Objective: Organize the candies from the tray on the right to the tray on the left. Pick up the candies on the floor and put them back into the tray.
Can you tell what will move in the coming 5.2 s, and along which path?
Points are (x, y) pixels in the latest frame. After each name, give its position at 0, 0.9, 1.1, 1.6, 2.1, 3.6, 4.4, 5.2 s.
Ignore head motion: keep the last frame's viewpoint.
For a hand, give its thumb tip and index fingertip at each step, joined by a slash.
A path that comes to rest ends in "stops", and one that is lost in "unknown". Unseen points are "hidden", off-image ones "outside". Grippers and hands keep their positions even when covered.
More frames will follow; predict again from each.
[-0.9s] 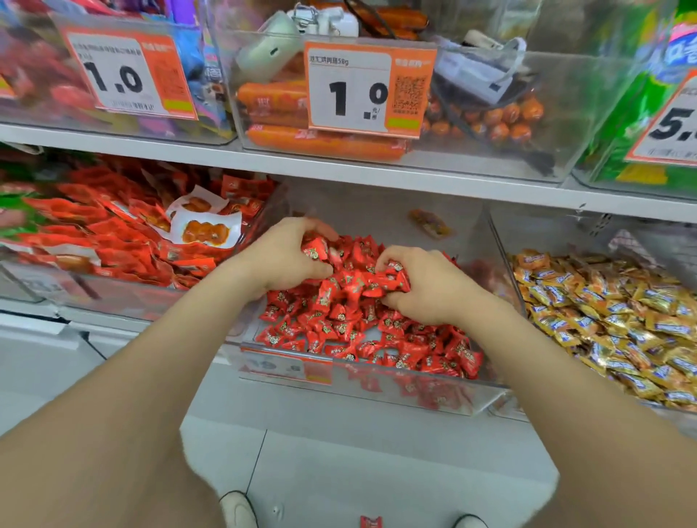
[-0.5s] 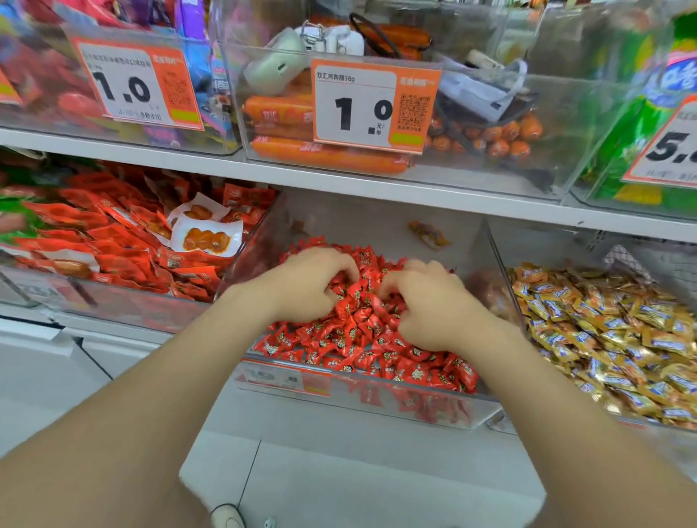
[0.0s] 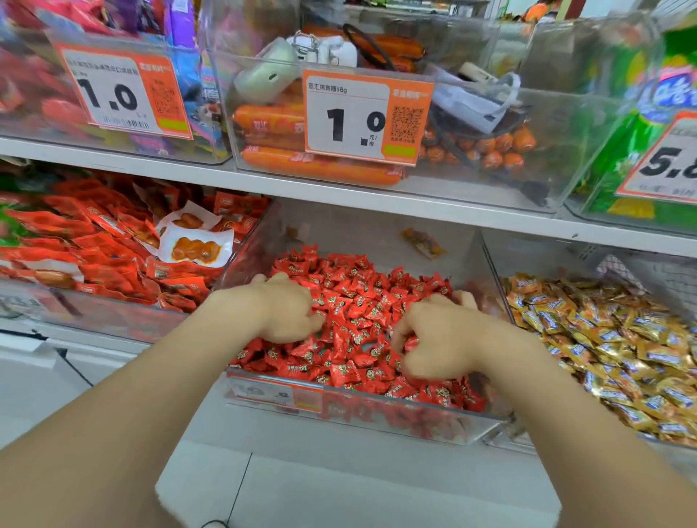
clear tray of red candies: (362, 324) (362, 324) (362, 324) (362, 324) (362, 324) (357, 324) (364, 301) (387, 318)
clear tray of gold candies: (604, 348) (604, 348) (604, 348) (604, 348) (604, 348) (604, 348) (604, 348) (574, 342)
left hand: (324, 320)/(282, 329) (318, 325)/(313, 320) (306, 308)/(321, 311) outside outside (316, 416)/(313, 393) (323, 345)/(339, 327) (551, 419)/(558, 403)
right hand: (407, 361)/(398, 361) (390, 324)/(379, 326) (398, 317)/(369, 316) outside outside (401, 410)/(411, 392) (423, 352)/(413, 351) (685, 446)/(682, 444)

